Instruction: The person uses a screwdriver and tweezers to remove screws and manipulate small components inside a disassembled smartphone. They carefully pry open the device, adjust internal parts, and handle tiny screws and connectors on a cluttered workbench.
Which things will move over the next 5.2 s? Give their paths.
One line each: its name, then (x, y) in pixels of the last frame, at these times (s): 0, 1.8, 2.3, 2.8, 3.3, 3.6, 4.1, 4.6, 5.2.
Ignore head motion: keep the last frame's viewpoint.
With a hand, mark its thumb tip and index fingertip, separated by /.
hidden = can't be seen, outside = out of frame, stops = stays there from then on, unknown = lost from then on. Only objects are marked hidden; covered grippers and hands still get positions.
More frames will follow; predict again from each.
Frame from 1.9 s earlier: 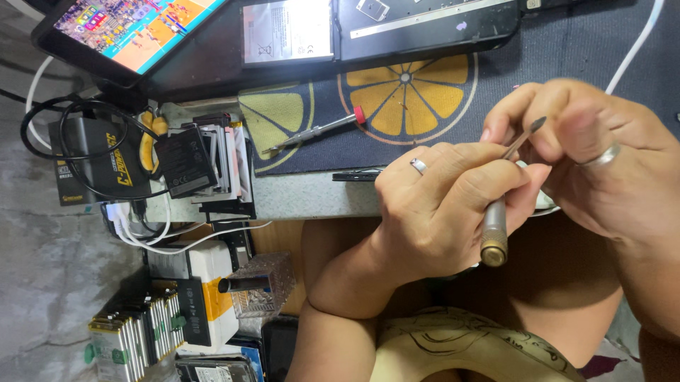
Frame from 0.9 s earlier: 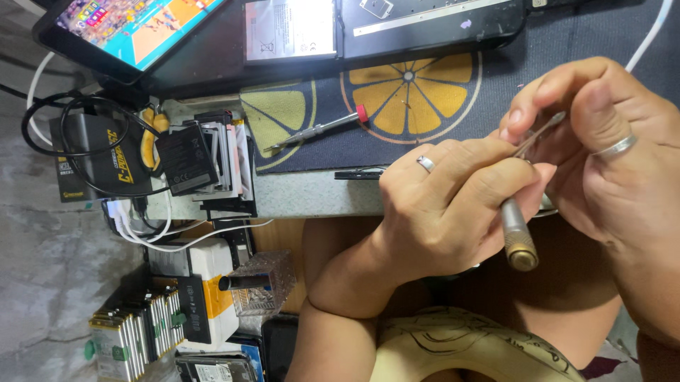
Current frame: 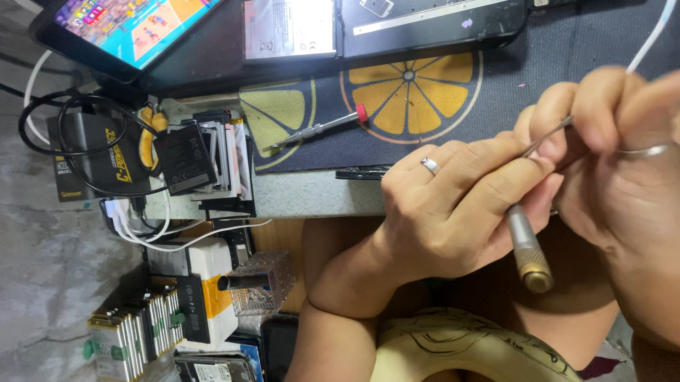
thin double-ended metal pry tool: (529, 151) (508, 130) (515, 136) (496, 117) (493, 131) (487, 80) (426, 68) (425, 81) (373, 138)
silver precision knife with brass end: (521, 228) (534, 198) (539, 215) (471, 204) (459, 235) (470, 140) (437, 109) (439, 118) (593, 27)
black disassembled smartphone: (370, 173) (354, 167) (360, 170) (359, 173) (360, 172) (367, 160) (413, 133) (405, 144) (438, 134)
left hand: (540, 173)/(537, 153) (532, 171)/(509, 145) (542, 182)/(516, 150) (536, 163)/(508, 143) (539, 153)/(520, 142) (544, 103)/(515, 85) (490, 112)/(460, 81) (480, 125)/(454, 95) (393, 147)/(310, 94)

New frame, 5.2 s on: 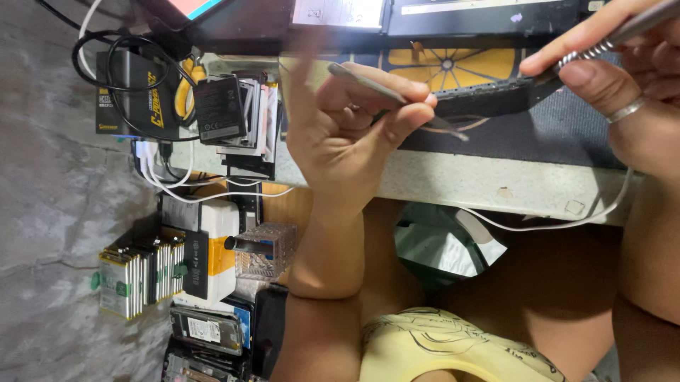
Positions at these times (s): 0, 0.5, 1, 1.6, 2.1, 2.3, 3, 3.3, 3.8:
thin double-ended metal pry tool: (398, 100) (389, 125) (430, 151) (436, 140) (448, 153) (461, 162) (468, 170) (487, 189) (482, 119)
silver precision knife with brass end: (637, 25) (651, 37) (657, 50) (675, 31) (679, 30) (667, 34) (675, 34) (678, 32) (668, 41)
black disassembled smartphone: (462, 103) (475, 100) (493, 96) (527, 91) (543, 93) (551, 91) (558, 94) (563, 91) (555, 102)
left hand: (417, 113)/(346, 45) (401, 128)/(401, 124) (467, 133)/(462, 114) (484, 128)/(470, 110) (499, 132)/(484, 120) (510, 133)/(496, 125) (518, 131)/(513, 125) (520, 155)/(526, 142) (529, 105)/(518, 98)
right hand: (560, 58)/(565, 51) (577, 69)/(583, 34) (611, 66)/(599, 47) (644, 50)/(618, 61) (648, 52)/(622, 62) (637, 56)/(627, 63) (640, 57)/(619, 60) (633, 55)/(620, 56) (609, 64)/(628, 48)

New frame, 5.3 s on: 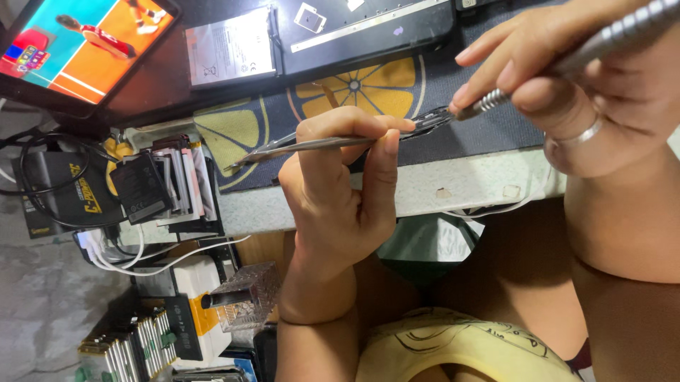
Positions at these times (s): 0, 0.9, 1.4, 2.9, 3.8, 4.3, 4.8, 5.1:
thin double-ended metal pry tool: (331, 142) (332, 137) (333, 133) (331, 131) (347, 186) (356, 193) (386, 233) (364, 197)
silver precision knife with brass end: (579, 60) (567, 75) (572, 135) (565, 130) (570, 107) (568, 99) (565, 80) (566, 88)
left hand: (389, 129)/(364, 116) (389, 125)/(363, 117) (390, 120)/(363, 117) (389, 118)/(361, 114) (400, 154)/(383, 151) (408, 155)/(381, 153) (421, 182)/(406, 188) (419, 154)/(402, 158)
right hand: (534, 91)/(522, 75) (505, 118)/(507, 99) (484, 143)/(496, 126) (480, 144)/(484, 119) (489, 132)/(489, 114) (490, 124)/(498, 97) (500, 109)/(499, 84) (485, 118)/(494, 91)

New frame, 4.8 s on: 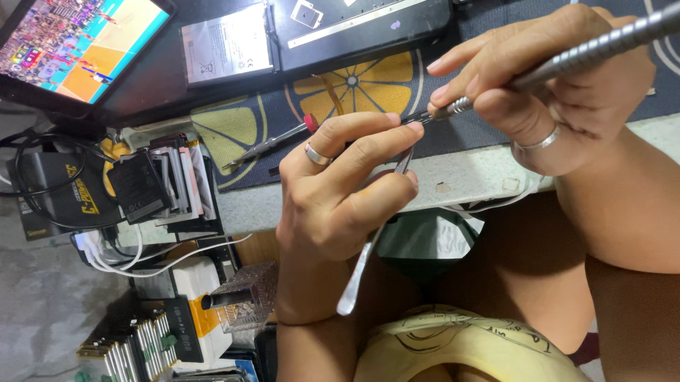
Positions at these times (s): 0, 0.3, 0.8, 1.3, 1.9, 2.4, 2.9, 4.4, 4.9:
thin double-ended metal pry tool: (379, 225) (357, 189) (339, 147) (350, 183) (323, 223) (335, 220) (375, 241) (324, 149) (353, 188)
silver precision knife with brass end: (558, 66) (559, 74) (553, 113) (548, 93) (537, 91) (540, 69) (539, 61) (539, 121) (538, 92)
black disassembled smartphone: (410, 120) (416, 118) (411, 125) (416, 119) (383, 131) (389, 130) (386, 131) (403, 123) (410, 130)
left hand: (414, 173)/(399, 179) (411, 144)/(395, 148) (395, 130)/(373, 126) (405, 149)/(384, 147) (375, 182)/(355, 184) (386, 178)/(366, 180) (407, 177)/(401, 179) (385, 125)/(370, 124) (401, 150)/(389, 148)
right hand: (493, 97)/(492, 72) (478, 106)/(487, 79) (463, 138)/(473, 110) (462, 125)/(470, 94) (461, 116)/(472, 87) (469, 98)/(472, 71) (469, 96)/(485, 70) (446, 137)/(457, 116) (448, 125)/(456, 99)

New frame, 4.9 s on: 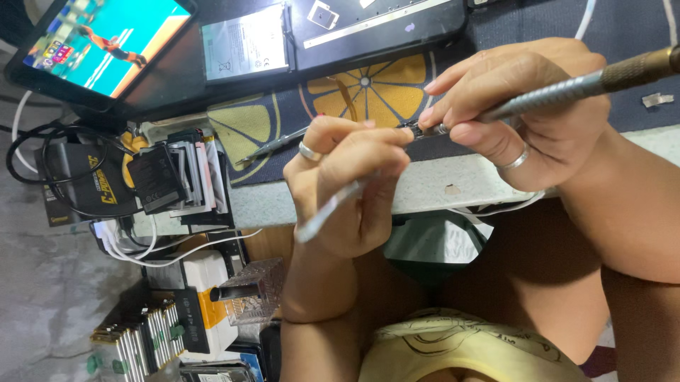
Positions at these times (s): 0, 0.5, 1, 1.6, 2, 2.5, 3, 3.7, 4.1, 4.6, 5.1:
thin double-ended metal pry tool: (357, 187) (321, 229) (334, 227) (354, 237) (367, 201) (375, 102) (343, 103) (369, 125) (333, 184) (349, 190) (392, 235)
silver precision knife with brass end: (542, 98) (526, 81) (522, 71) (527, 67) (517, 81) (546, 57) (555, 49) (514, 47) (509, 44) stops
black disassembled smartphone: (414, 132) (376, 140) (376, 139) (381, 137) (401, 130) (436, 124) (421, 132) (430, 128) (417, 134) (420, 129) (415, 132)
left hand: (405, 151)/(392, 148) (374, 186)/(356, 201) (385, 181)/(364, 187) (393, 179)/(381, 181) (405, 160)/(387, 147) (416, 109)/(404, 101) (397, 107)/(375, 100) (409, 118)/(395, 110) (391, 153)/(368, 155) (409, 159)/(385, 156) (422, 177)/(415, 175)
right hand: (452, 128)/(461, 103) (459, 113)/(468, 92) (455, 111)/(462, 84) (465, 105)/(468, 86) (465, 101)/(468, 92) (486, 92)/(493, 71) (493, 95)/(496, 73) (488, 78)/(480, 76) (490, 76)/(496, 77) (490, 73)/(495, 78) (493, 76)/(491, 74)

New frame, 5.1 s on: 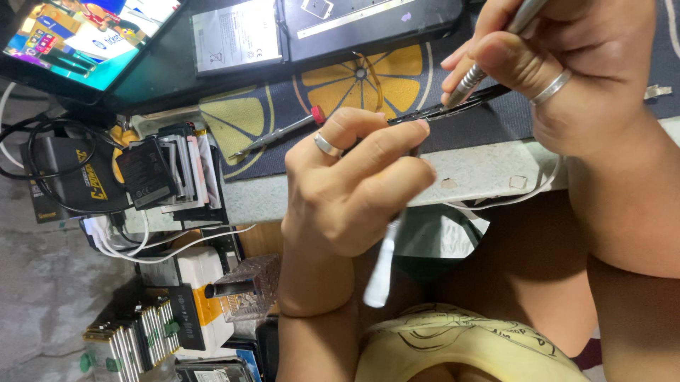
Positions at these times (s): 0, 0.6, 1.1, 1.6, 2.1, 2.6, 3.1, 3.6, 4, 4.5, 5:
thin double-ended metal pry tool: (395, 223) (366, 104) (363, 87) (363, 104) (352, 148) (344, 190) (394, 234) (383, 192) (370, 150) (354, 104) (348, 108)
silver precision knife with brass end: (516, 25) (518, 31) (523, 34) (552, 47) (524, 42) (522, 40) (523, 42) (522, 41) (525, 46) (526, 46) (550, 53)
left hand: (426, 164)/(420, 160) (413, 108)/(396, 72) (415, 96)/(391, 81) (416, 111)/(396, 89) (413, 134)/(389, 117) (406, 155)/(388, 148) (418, 182)/(418, 171) (435, 153)/(413, 137) (419, 135)/(403, 119) (408, 117)/(389, 106) (405, 116)/(387, 107)
right hand: (500, 60)/(496, 59) (496, 64)/(500, 52) (493, 64)/(489, 61) (502, 80)/(504, 65) (492, 74)/(487, 61) (491, 70)/(490, 58) (492, 73)/(490, 58) (494, 72)/(490, 62) (503, 82)/(499, 62) (484, 89)/(487, 71) (486, 97)/(491, 68)

